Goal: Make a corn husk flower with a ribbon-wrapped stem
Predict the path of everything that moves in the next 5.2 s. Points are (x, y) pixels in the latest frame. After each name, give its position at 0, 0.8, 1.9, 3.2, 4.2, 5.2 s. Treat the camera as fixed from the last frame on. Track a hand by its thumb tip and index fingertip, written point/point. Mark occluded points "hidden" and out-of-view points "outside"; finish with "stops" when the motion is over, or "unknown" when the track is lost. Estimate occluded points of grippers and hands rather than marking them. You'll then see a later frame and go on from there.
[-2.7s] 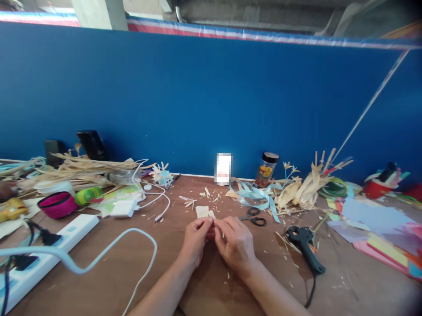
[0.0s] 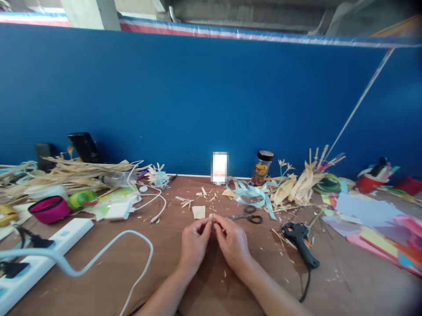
right hand: (219, 225)/(212, 215) (219, 222)/(214, 218) (223, 215)/(223, 220) (224, 215)/(222, 216) (220, 218)/(219, 217) (218, 221)/(219, 219)

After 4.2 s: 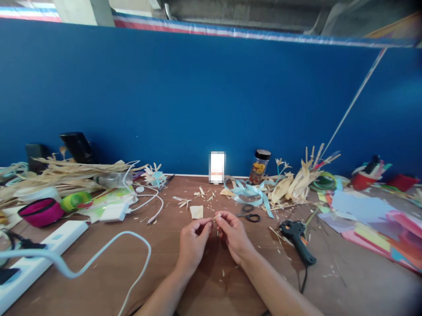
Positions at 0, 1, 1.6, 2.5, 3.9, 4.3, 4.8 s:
right hand: (218, 218)/(217, 216) (216, 220)/(217, 219) (219, 218)/(218, 220) (218, 218)/(218, 223) (215, 219)/(214, 224) stops

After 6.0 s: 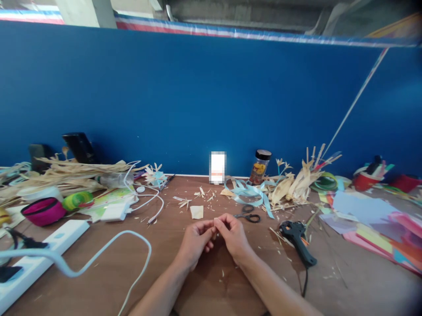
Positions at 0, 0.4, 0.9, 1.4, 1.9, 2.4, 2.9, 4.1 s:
left hand: (217, 227)/(218, 228) (218, 225)/(220, 227) (219, 228)/(220, 230) (218, 227)/(220, 230) (215, 227)/(218, 228) (215, 229)/(217, 233) (217, 229)/(219, 239) (213, 224)/(215, 225)

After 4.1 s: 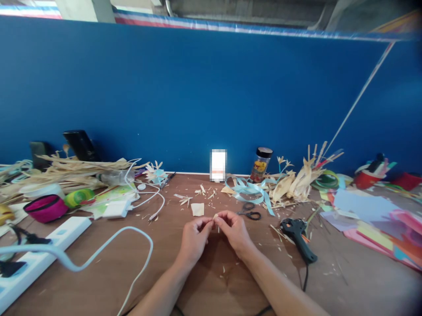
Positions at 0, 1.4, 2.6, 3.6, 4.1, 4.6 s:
right hand: (217, 217)/(216, 219) (216, 221)/(213, 220) (218, 217)/(218, 221) (218, 217)/(219, 221) (241, 202)/(237, 202) (253, 213)/(249, 213)

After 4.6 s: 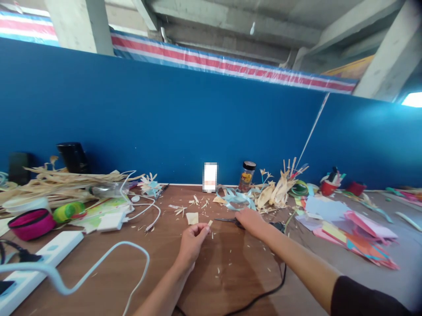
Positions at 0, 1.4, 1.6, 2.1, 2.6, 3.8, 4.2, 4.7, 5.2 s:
small folded corn husk strip: (210, 224) (205, 205) (206, 205) (209, 211) (208, 210) (207, 210) (207, 210) (212, 214) (215, 217)
black scissors: (233, 220) (222, 219) (218, 222) (214, 222) (213, 223) (212, 224) (212, 224) (224, 214) (224, 215)
left hand: (209, 227)/(210, 229) (206, 207)/(206, 208) (206, 209)/(206, 210) (209, 212)/(210, 213) (209, 213)/(209, 215) (209, 212)/(210, 217) (209, 212)/(210, 218) (213, 215)/(212, 218) (215, 218)/(215, 220)
right hand: (242, 219)/(238, 219) (216, 228)/(215, 222) (214, 233)/(211, 227) (213, 232)/(209, 229) (210, 234)/(207, 228) (209, 233)/(206, 229) (209, 232)/(208, 233) (218, 223)/(219, 216) (217, 225)/(218, 217)

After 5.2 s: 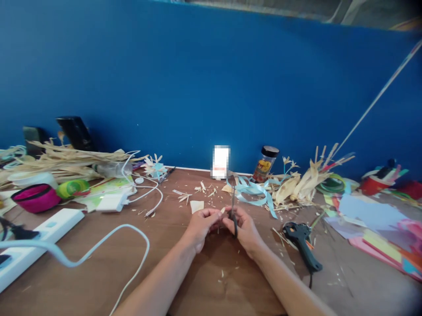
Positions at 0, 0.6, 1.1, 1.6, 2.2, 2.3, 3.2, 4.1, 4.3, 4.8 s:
small folded corn husk strip: (222, 212) (212, 203) (213, 204) (213, 204) (213, 204) (213, 204) (213, 203) (224, 226) (222, 213) (222, 212)
black scissors: (233, 213) (220, 220) (219, 219) (219, 220) (219, 220) (219, 220) (219, 220) (234, 221) (242, 211) (241, 211)
left hand: (222, 213)/(222, 215) (214, 206)/(214, 207) (215, 207)/(214, 209) (215, 206)/(214, 209) (215, 206)/(214, 209) (215, 206)/(214, 209) (215, 206)/(215, 210) (228, 226)/(225, 231) (229, 218)/(227, 212) (229, 217)/(228, 219)
right hand: (223, 221)/(225, 211) (216, 231)/(221, 229) (217, 231)/(220, 228) (216, 230)/(219, 228) (216, 230)/(219, 228) (216, 229)/(219, 228) (218, 226)/(218, 228) (228, 227)/(228, 217) (230, 217)/(234, 210) (230, 216)/(235, 209)

